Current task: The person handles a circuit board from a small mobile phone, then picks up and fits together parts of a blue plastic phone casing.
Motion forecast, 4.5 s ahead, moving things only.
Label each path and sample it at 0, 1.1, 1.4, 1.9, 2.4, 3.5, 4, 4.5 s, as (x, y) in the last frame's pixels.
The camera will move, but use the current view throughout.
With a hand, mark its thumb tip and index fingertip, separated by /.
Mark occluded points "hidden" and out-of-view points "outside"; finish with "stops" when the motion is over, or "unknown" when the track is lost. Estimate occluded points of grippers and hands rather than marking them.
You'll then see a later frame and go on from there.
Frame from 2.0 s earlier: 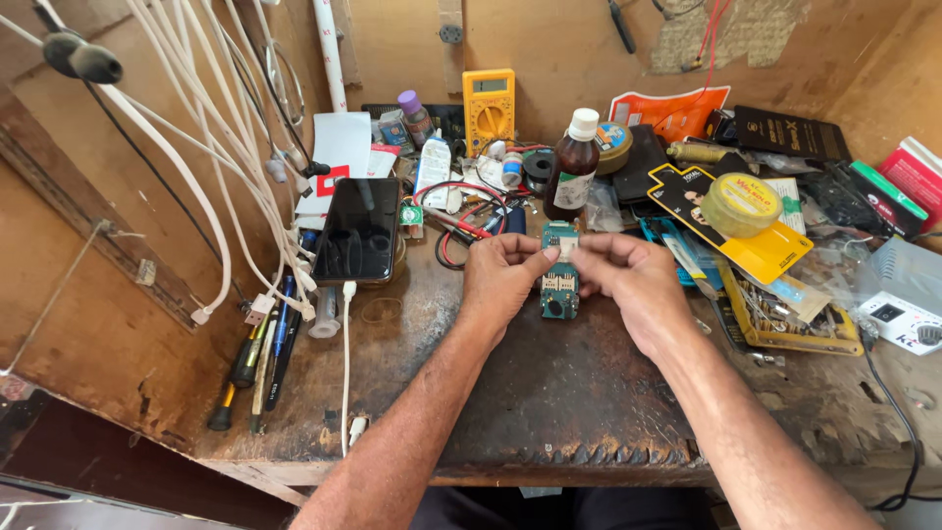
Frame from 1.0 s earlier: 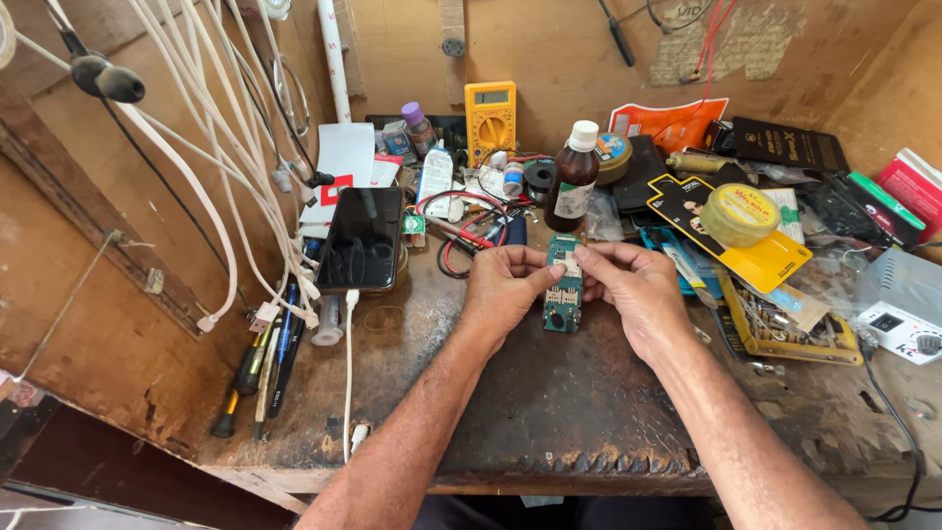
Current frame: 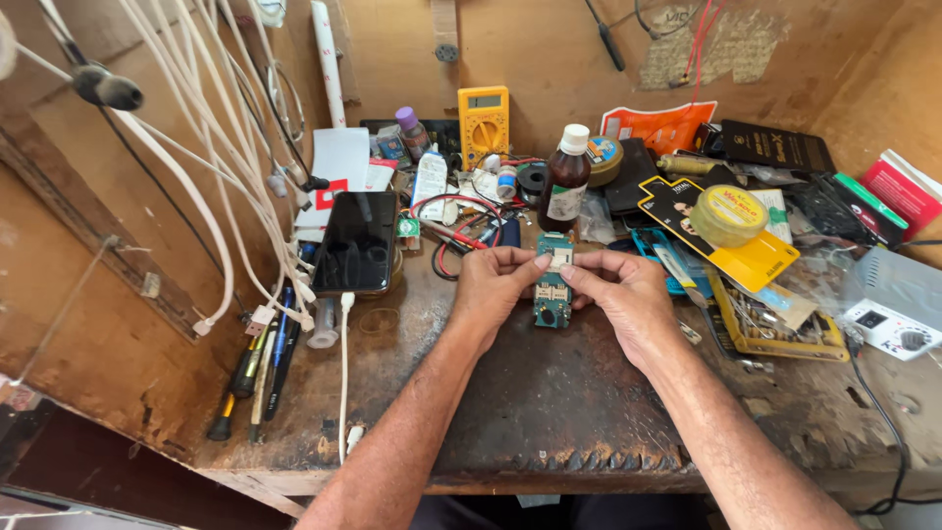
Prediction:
green phone circuit board: (553, 281) (556, 287) (556, 283) (555, 279) (587, 264) (575, 260) (744, 221) (724, 219)
left hand: (545, 259)/(545, 261) (552, 270)/(547, 265) (551, 268)/(546, 263) (548, 263)/(545, 261) (521, 228)/(543, 255) (540, 243)/(548, 259) (595, 236)/(593, 238) (636, 249)/(618, 231)
right hand: (567, 273)/(565, 262) (567, 270)/(566, 264) (564, 272)/(563, 261) (571, 271)/(566, 261) (589, 266)/(590, 250) (568, 284)/(588, 250) (712, 230)/(746, 219) (698, 231)/(726, 219)

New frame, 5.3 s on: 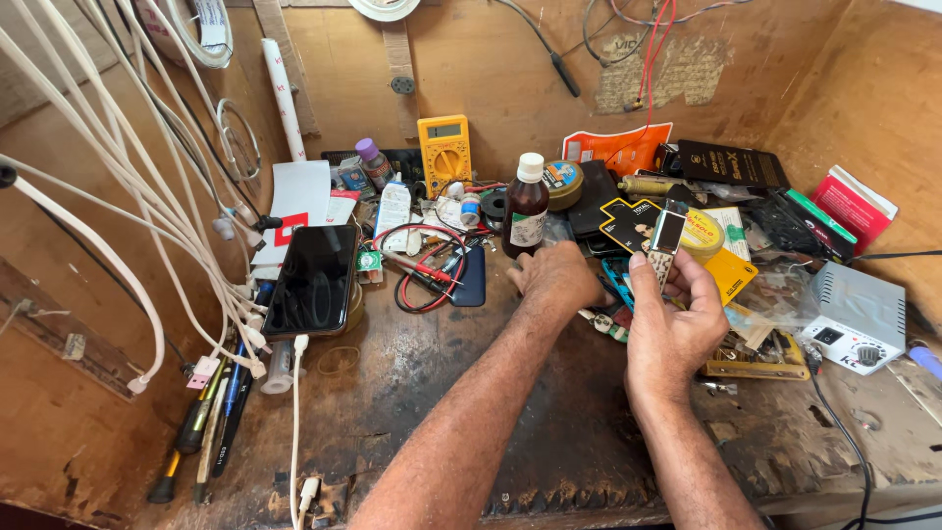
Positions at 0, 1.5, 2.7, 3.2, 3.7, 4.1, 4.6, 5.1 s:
green phone circuit board: (664, 247) (688, 244) (591, 269) (552, 251) (574, 241) (569, 258) (557, 278) (559, 287)
dark phone front casing with red keypad: hidden (616, 313) (502, 313) (514, 326) (511, 322) (506, 314) (497, 301) (479, 299)
left hand: (613, 305)/(568, 261) (598, 299)/(563, 269) (496, 282)/(501, 267) (515, 293)/(504, 267) (508, 291)/(506, 276) (478, 269)/(494, 278) (504, 305)/(497, 277) (501, 302)/(477, 266)
right hand: (640, 260)/(666, 247) (662, 257)/(687, 250) (607, 269)/(580, 275) (531, 274)/(541, 267) (558, 257)/(564, 257) (572, 257)/(565, 266) (562, 280)/(559, 281) (562, 282)/(556, 281)

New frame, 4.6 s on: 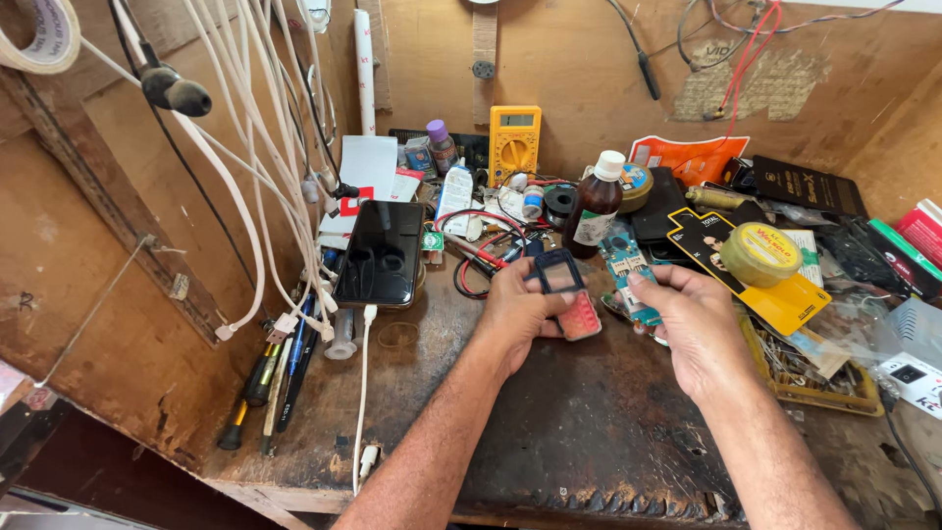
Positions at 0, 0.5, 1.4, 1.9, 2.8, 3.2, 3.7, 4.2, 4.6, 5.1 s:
green phone circuit board: (630, 277) (632, 286) (568, 287) (565, 293) (557, 291) (562, 298) (571, 298) (569, 304) (573, 305) (581, 303)
dark phone front casing with red keypad: (567, 293) (553, 288) (550, 301) (549, 303) hidden hidden hidden (574, 278) (572, 279) hidden
left hand: (571, 298)/(564, 270) (573, 294)/(547, 256) (517, 249)/(556, 259) (523, 253)/(557, 261) (524, 251)/(550, 241) (558, 271)/(556, 246) (571, 274)/(571, 257) (566, 269)/(559, 249) (573, 278)/(567, 253) (582, 308)/(576, 283)
right hand: (636, 280)/(631, 280) (636, 281)/(629, 280) (579, 277)/(581, 277) (572, 282)/(577, 281) (541, 326)/(551, 288) (609, 279)/(602, 269) (581, 298)/(584, 285) (575, 307)/(580, 293) (583, 303)/(585, 288) (607, 293)/(605, 273)

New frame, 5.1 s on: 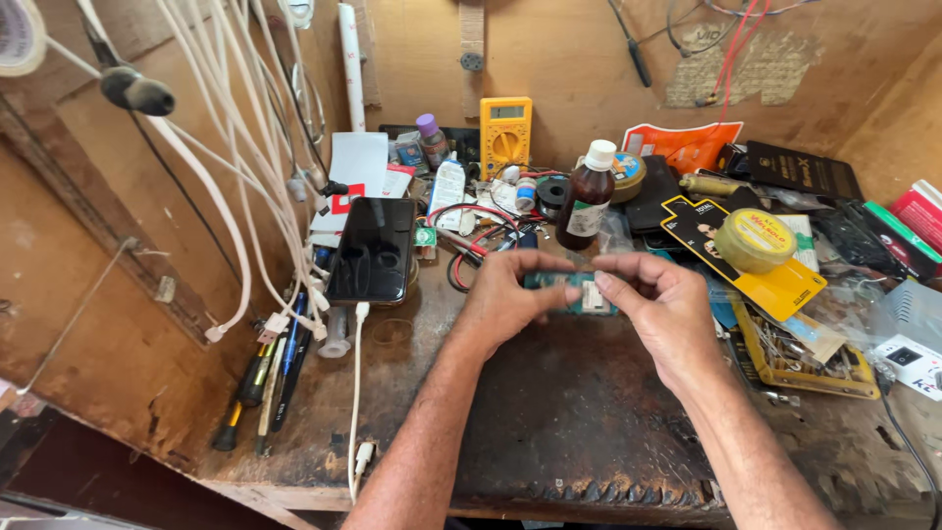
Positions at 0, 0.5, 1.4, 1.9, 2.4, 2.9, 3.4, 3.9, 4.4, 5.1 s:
green phone circuit board: (574, 293) (570, 288) (572, 293) (573, 294) (586, 292) (586, 282) (567, 284) (561, 290) (558, 293) (544, 299)
blue plastic phone casing: (666, 279) (666, 279) (666, 279) (666, 279) (666, 279) (666, 279) (666, 279) (666, 279) (661, 272) (636, 258)
left hand: (575, 298)/(569, 272) (569, 297)/(563, 278) (576, 302)/(578, 265) (576, 303)/(576, 268) (575, 300)/(571, 272) (572, 286)/(553, 239) (572, 278)/(564, 258) (560, 277)/(555, 262) (553, 266)/(553, 261) (542, 259)/(541, 250)
right hand: (600, 282)/(598, 261) (635, 262)/(621, 251) (609, 282)/(613, 259) (611, 281)/(618, 253) (605, 285)/(614, 256) (607, 285)/(615, 274) (584, 289)/(595, 287) (661, 265)/(663, 262) (661, 305)/(677, 301) (660, 278)/(669, 282)

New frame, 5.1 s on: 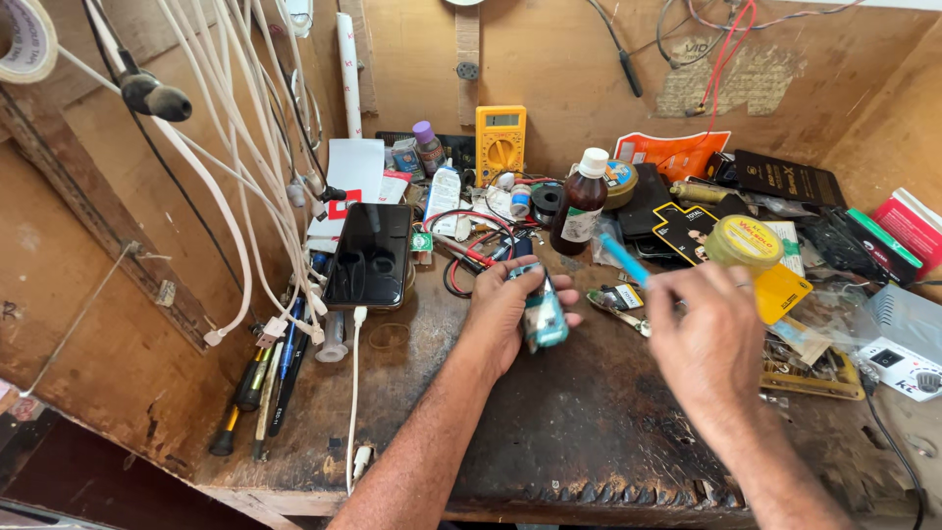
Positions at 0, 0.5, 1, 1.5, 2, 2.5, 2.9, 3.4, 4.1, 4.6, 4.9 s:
blue plastic phone casing: (630, 265) (587, 303) (588, 314) (594, 308) (602, 318) (600, 321) (595, 316) (606, 308) (605, 317) (599, 311) (598, 312)
flat white strip with yellow tip: hidden (596, 305) (589, 302) (678, 288) (691, 304) stops
left hand: (538, 267)/(536, 258) (558, 281)/(539, 260) (560, 289)/(543, 264) (559, 284)/(542, 261) (571, 292)/(560, 271) (570, 292)/(564, 278) (569, 289)/(560, 275) (568, 279)/(560, 264) (573, 287)/(556, 269) (566, 283)/(546, 265) (566, 284)/(547, 264)
right hand: (653, 285)/(661, 289) (591, 321)/(600, 315) (589, 318)/(611, 310) (661, 283)/(678, 273) (590, 273)/(591, 270) (589, 282)/(595, 269) (592, 279)/(597, 263) (607, 291)/(609, 282) (601, 301)/(601, 297) (596, 301)/(589, 303) (595, 302)/(588, 305)

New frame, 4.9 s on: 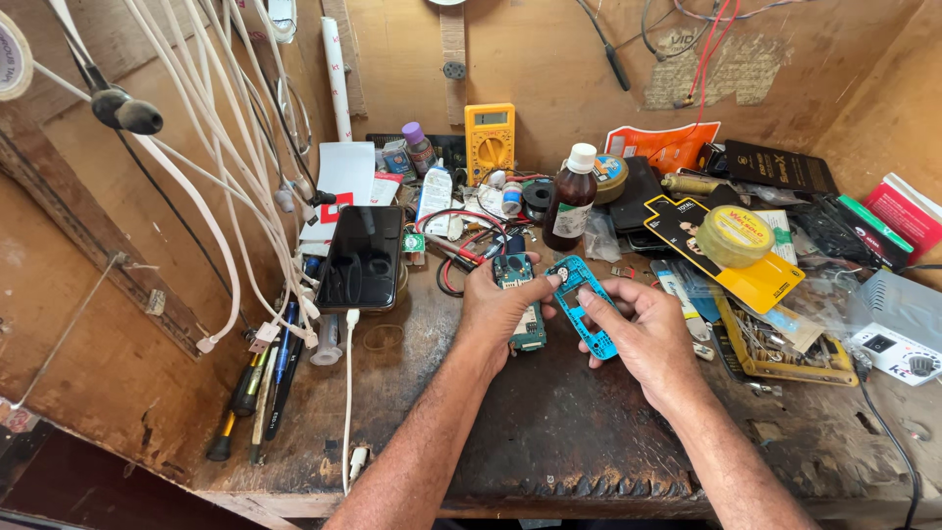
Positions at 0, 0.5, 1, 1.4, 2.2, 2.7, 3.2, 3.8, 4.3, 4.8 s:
green phone circuit board: (521, 302) (519, 301) (520, 299) (529, 293) (539, 299) stops
blue plastic phone casing: (586, 308) (587, 295) (602, 269) (590, 265) (535, 292) stops
left hand: (556, 279)/(537, 260) (511, 239)/(523, 257) (490, 255)/(523, 245) (492, 249)/(523, 240) (497, 253)/(523, 247) (486, 252)/(528, 252) (485, 253)/(529, 255) (486, 251)/(528, 253) (489, 248)/(526, 250) (511, 252)/(526, 245)
right hand: (586, 297)/(579, 300) (617, 279)/(590, 288) (632, 267)/(589, 263) (607, 279)/(591, 266) (525, 322)/(545, 282) (529, 324)/(546, 282) (525, 322)/(548, 285) (523, 323)/(546, 286) (524, 325)/(548, 288) (531, 321)/(552, 290)

